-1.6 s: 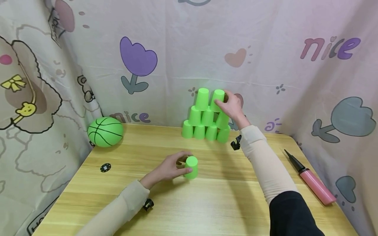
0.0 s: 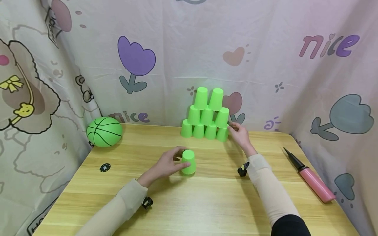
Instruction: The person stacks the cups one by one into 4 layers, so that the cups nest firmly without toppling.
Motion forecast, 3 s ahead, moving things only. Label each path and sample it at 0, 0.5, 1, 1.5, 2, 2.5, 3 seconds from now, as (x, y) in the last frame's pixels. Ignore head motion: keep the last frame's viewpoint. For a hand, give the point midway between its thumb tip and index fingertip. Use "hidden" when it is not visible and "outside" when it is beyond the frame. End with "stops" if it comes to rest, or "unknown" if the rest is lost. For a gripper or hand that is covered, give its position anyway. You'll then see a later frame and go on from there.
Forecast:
green plastic cup: (188, 162) (191, 136) (199, 102) (207, 85) (211, 78) (212, 77) (211, 80)
left hand: (186, 159) (188, 130) (196, 94) (206, 76) (210, 67) (210, 66) (208, 69)

